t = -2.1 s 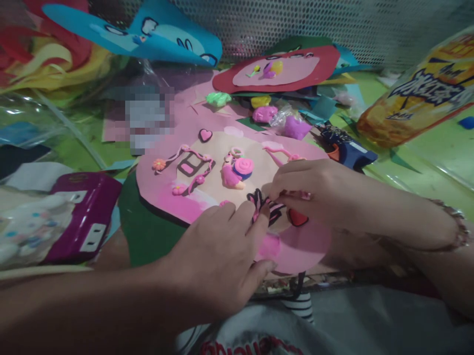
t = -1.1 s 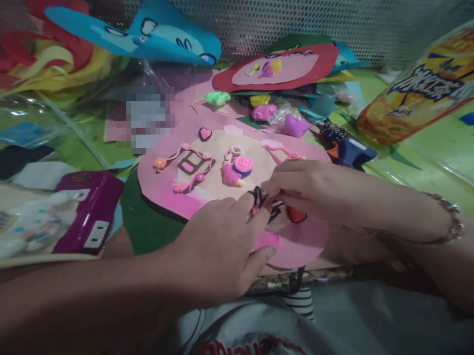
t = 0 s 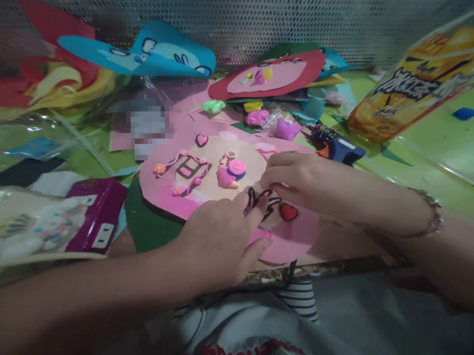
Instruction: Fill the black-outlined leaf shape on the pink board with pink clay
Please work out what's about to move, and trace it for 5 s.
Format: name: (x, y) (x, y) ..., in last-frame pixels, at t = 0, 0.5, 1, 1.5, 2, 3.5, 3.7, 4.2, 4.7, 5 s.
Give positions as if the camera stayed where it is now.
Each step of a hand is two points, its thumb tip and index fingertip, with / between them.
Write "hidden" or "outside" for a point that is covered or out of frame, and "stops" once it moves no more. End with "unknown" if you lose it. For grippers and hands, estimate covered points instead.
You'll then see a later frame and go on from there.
left hand: (266, 235)/(262, 204) (262, 234)/(262, 203) (262, 232)/(264, 201) (261, 233)/(262, 202) (250, 233)/(244, 217) (255, 245)/(258, 222) (255, 244)/(258, 223) (253, 245)/(257, 228) (244, 246)/(255, 233) (256, 247)/(260, 215)
right hand: (273, 187)/(260, 193) (272, 181)/(261, 187) (270, 180)/(260, 188) (270, 182)/(264, 192) (269, 182)/(256, 190) (264, 195)/(250, 201) (262, 197)/(258, 202) (269, 194)/(266, 204) (281, 204)/(281, 219) (272, 196)/(266, 201)

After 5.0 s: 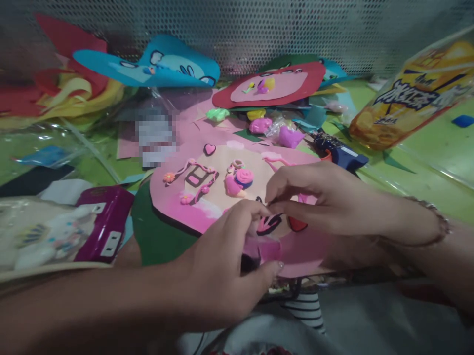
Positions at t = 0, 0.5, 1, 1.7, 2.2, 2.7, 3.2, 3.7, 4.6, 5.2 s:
small clear bag of black clay: (253, 252) (253, 222) (279, 244) (275, 228) (272, 235) (270, 240) (272, 259) (281, 269) (284, 275) (285, 269)
left hand: (263, 256)/(267, 224) (257, 228)/(267, 210) (271, 224)/(266, 224) (267, 225)/(279, 233) (267, 234)/(275, 229) (266, 233)/(258, 253) (262, 242)/(252, 265) (310, 337)/(291, 220) (322, 354)/(298, 251) (310, 321)/(298, 256)
right hand: (279, 205)/(273, 210) (286, 200)/(278, 217) (303, 204)/(304, 229) (288, 225)/(292, 239) (285, 224)/(294, 236) (290, 232)/(273, 241) (291, 249)/(278, 244) (288, 245)/(282, 252) (295, 265)/(285, 262) (304, 208)/(289, 226)

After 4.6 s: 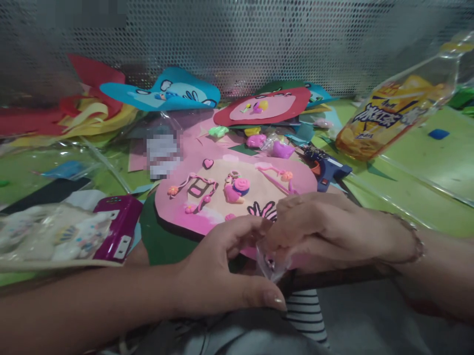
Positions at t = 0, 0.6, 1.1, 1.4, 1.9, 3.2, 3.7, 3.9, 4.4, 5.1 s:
small clear bag of black clay: (272, 263) (273, 260) (269, 268) (252, 312) hidden (266, 294) stops
thin pink sculpting tool: hidden (297, 216) (271, 175) (269, 165) (276, 169) (279, 175) (277, 173) (278, 182) (282, 179) (276, 171)
left hand: (295, 314)/(285, 245) (288, 292)/(286, 252) (273, 270)/(295, 257) (283, 309)/(287, 293) (263, 267)/(263, 268) (256, 275)/(263, 265) (258, 276)/(262, 263) (258, 275)/(263, 263) (260, 280)/(264, 264) (260, 282)/(264, 262)
right hand: (281, 255)/(273, 254) (286, 209)/(277, 225) (269, 188)/(278, 189) (279, 177)/(263, 171) (278, 173)/(267, 178) (277, 182)/(263, 188) (275, 183)/(262, 189) (276, 184)/(263, 189) (280, 179)/(267, 183) (276, 181)/(263, 188)

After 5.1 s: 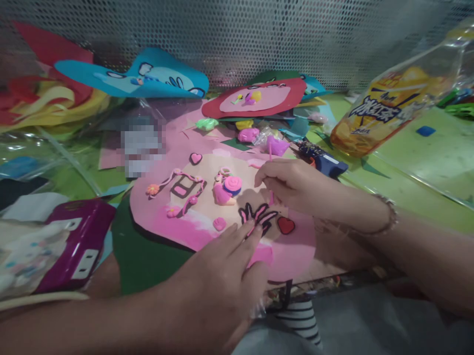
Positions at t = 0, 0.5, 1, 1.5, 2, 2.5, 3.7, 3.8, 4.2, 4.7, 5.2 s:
small clear bag of black clay: (258, 310) (258, 308) (257, 301) (257, 299) (257, 301) (264, 307) (264, 329) stops
thin pink sculpting tool: (270, 170) (269, 167) (261, 175) (259, 176) (264, 167) (254, 184) (255, 184) (255, 184) (254, 188) (252, 189) (261, 205)
left hand: (254, 294)/(257, 271) (256, 294)/(255, 271) (259, 293)/(253, 271) (261, 295)/(255, 266) (262, 293)/(254, 267) (260, 294)/(256, 280) (258, 295)/(259, 290) (259, 295)/(259, 290) (259, 297)/(261, 286) (260, 296)/(257, 292) (261, 296)/(262, 284)
right hand: (270, 180)/(257, 188) (275, 186)/(263, 195) (269, 201)/(269, 209) (267, 204)/(270, 209) (267, 194)/(273, 200) (261, 213)/(262, 219) (260, 214)/(261, 220) (260, 215)/(261, 220) (261, 214)/(261, 223) (259, 216)/(256, 223) (263, 223)/(269, 230)

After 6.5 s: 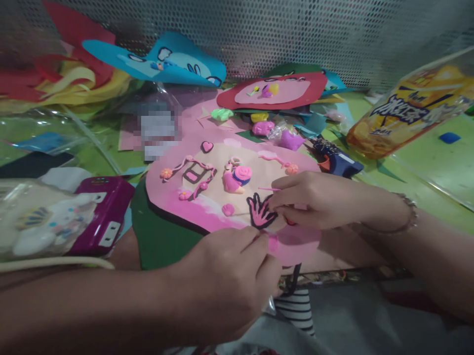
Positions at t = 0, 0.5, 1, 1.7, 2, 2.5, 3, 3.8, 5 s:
thin pink sculpting tool: (270, 189) (270, 188) (268, 186) (269, 188) (268, 189) (269, 193) (268, 190) (270, 195) (275, 174)
right hand: (278, 208)/(273, 219) (276, 208)/(270, 216) (275, 207)/(266, 214) (274, 209)/(268, 216) (273, 210)/(268, 218) (274, 212)/(270, 222) (274, 210)/(272, 219) (275, 212)/(278, 223) (291, 194)/(280, 205)

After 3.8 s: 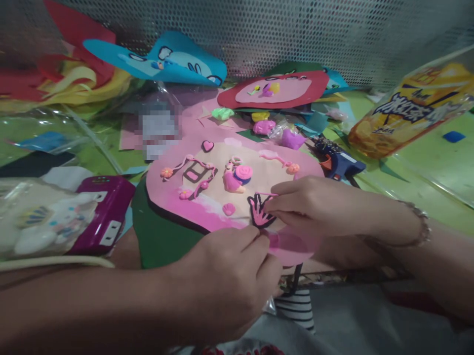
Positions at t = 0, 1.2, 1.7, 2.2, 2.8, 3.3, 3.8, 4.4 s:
small clear bag of black clay: (270, 306) (268, 301) (267, 295) (269, 296) hidden hidden hidden hidden
thin pink sculpting tool: (271, 194) (276, 173) (277, 172) (281, 166) (273, 165) (275, 165) (298, 190) (298, 194)
left hand: (273, 282)/(272, 266) (272, 281)/(270, 262) (260, 278)/(266, 260) (262, 277)/(267, 261) (270, 278)/(272, 279) (267, 276)/(272, 273) stops
right hand: (277, 211)/(280, 222) (293, 193)/(282, 205) (289, 192)/(281, 202) (293, 173)/(277, 181) (275, 187)/(269, 192) (279, 188)/(270, 195) (280, 191)/(275, 200) (281, 191)/(277, 202)

